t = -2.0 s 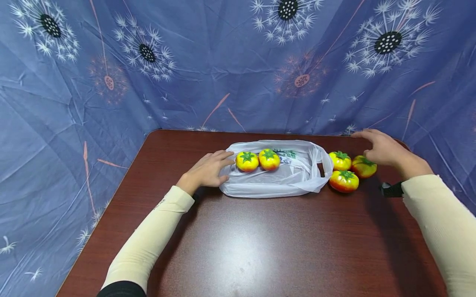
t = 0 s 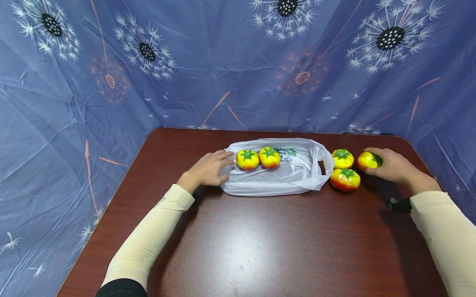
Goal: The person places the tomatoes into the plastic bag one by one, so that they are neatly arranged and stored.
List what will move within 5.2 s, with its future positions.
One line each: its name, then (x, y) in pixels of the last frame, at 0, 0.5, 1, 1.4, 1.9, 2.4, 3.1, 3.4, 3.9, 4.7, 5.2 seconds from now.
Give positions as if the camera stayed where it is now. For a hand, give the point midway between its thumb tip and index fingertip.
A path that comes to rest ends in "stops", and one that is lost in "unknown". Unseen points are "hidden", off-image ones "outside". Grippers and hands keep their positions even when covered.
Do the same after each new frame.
yellow-red tomato: (369, 162) (367, 152) (355, 145) (339, 141) (318, 144) (301, 147) (296, 153) (294, 155) (293, 156) (291, 158) (289, 158)
right hand: (371, 161) (367, 151) (354, 144) (339, 140) (319, 147) (303, 150) (296, 155) (295, 156) (293, 157) (290, 158) (288, 158)

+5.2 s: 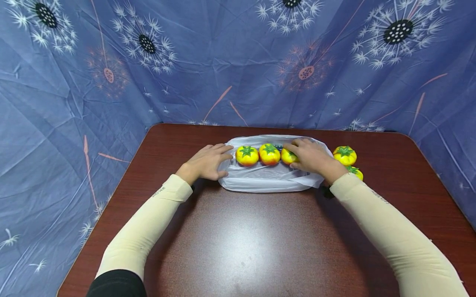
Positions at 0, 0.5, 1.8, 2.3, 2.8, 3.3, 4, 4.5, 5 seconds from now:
right hand: (291, 155) (291, 156) (291, 157) (294, 158) (313, 152) (342, 156) (353, 175) (353, 180) (351, 181)

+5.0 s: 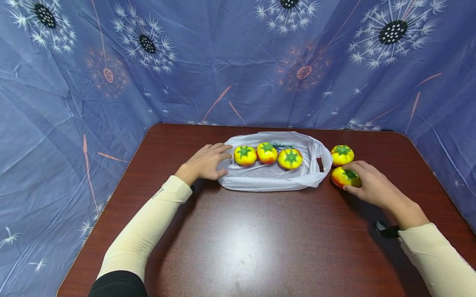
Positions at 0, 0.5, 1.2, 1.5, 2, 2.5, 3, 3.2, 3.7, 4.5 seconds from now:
yellow-red tomato: (346, 177) (346, 177) (345, 177) (345, 177) (346, 173) (346, 166) (345, 158) (346, 155) (331, 152) (291, 154)
right hand: (349, 179) (349, 179) (349, 179) (348, 179) (348, 175) (348, 168) (347, 160) (348, 157) (332, 154) (290, 157)

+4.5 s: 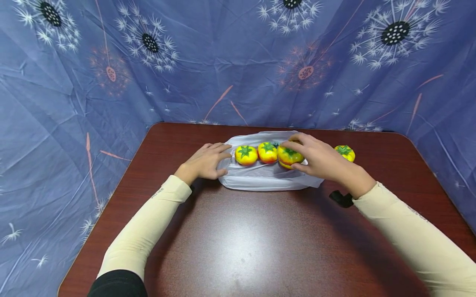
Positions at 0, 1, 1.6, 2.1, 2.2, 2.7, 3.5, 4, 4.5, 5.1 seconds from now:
yellow-red tomato: (292, 153) (266, 166) (263, 169) stops
right hand: (291, 157) (266, 169) (263, 173) (262, 176) (263, 174) (264, 174) (261, 172) (268, 165) (297, 142) (329, 138)

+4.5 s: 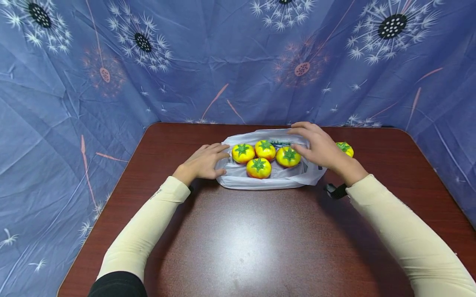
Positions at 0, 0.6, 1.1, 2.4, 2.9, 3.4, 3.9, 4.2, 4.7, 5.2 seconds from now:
yellow-red tomato: (342, 152) (342, 152) (342, 152) (338, 151) (338, 151) (338, 148) (343, 140) (345, 138) (336, 137) (320, 140)
right hand: (294, 140) (327, 135) (342, 145) (342, 149) (342, 149) (343, 146) (348, 139) (349, 137) (340, 137) (322, 141)

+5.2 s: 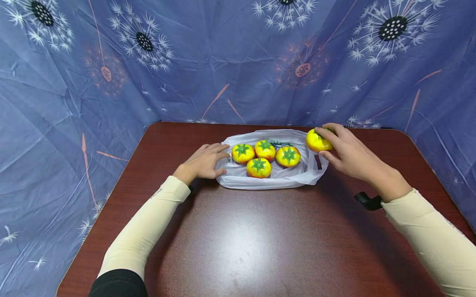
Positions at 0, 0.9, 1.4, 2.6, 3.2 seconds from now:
yellow-red tomato: (320, 140) (292, 157) (285, 165) (281, 171) (278, 170)
right hand: (322, 142) (293, 160) (287, 166) (283, 174) (282, 172)

